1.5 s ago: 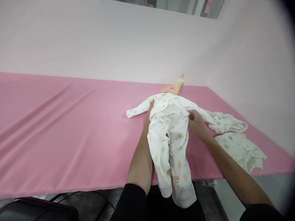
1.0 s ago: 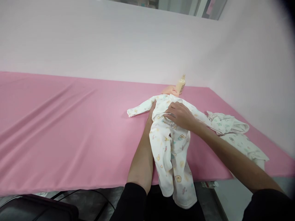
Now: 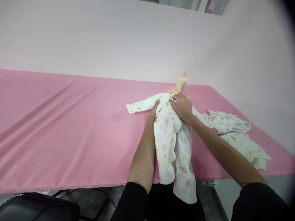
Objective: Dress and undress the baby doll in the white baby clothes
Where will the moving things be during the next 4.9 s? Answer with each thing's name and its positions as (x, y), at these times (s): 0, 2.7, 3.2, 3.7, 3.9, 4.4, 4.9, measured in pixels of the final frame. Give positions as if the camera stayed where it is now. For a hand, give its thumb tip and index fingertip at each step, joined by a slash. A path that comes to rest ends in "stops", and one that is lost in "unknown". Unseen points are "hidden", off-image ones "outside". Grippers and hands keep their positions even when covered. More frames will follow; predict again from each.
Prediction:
white printed baby pants: (175, 142) (177, 142) (176, 143) (174, 147) (176, 149) (176, 148) (175, 146)
white long-sleeved baby top: (167, 98) (163, 98) (169, 99) (165, 103) (165, 103) (166, 104) (169, 102)
right hand: (173, 99)/(172, 101) (166, 103)/(169, 104) (179, 109)/(179, 109) (167, 107)/(167, 108) (167, 106)/(168, 108) (168, 109)/(171, 109) (179, 116)/(190, 113)

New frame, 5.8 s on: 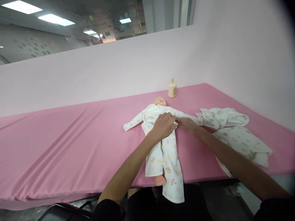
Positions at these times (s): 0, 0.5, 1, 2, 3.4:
left hand: (176, 123)/(175, 120) (167, 116)/(166, 118) (170, 118)/(168, 117) (170, 120)/(166, 120) (171, 120)/(169, 118)

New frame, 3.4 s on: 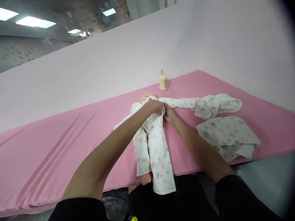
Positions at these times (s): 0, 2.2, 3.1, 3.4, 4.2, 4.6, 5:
white long-sleeved baby top: (147, 105) (147, 105) (147, 106) (143, 105) (144, 104) (140, 106) (141, 108)
left hand: (160, 115)/(159, 113) (139, 124)/(138, 118) (138, 110)/(135, 112) (130, 103)/(130, 105) (132, 111)/(126, 113) (130, 119)/(128, 117) (126, 116)/(127, 119)

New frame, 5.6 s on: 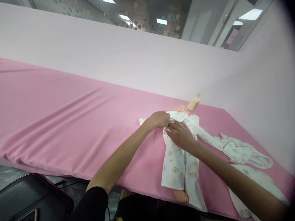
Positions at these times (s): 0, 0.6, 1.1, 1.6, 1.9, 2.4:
white long-sleeved baby top: (180, 117) (179, 119) (178, 120) (180, 122) (180, 121) (185, 124)
left hand: (164, 121)/(164, 125) (163, 130)/(163, 131) (159, 133)/(162, 134) (159, 144)/(162, 145) (164, 140)/(162, 142) (172, 136)/(172, 136)
right hand: (167, 130)/(167, 129) (171, 130)/(170, 133) (173, 133)/(171, 136) unknown

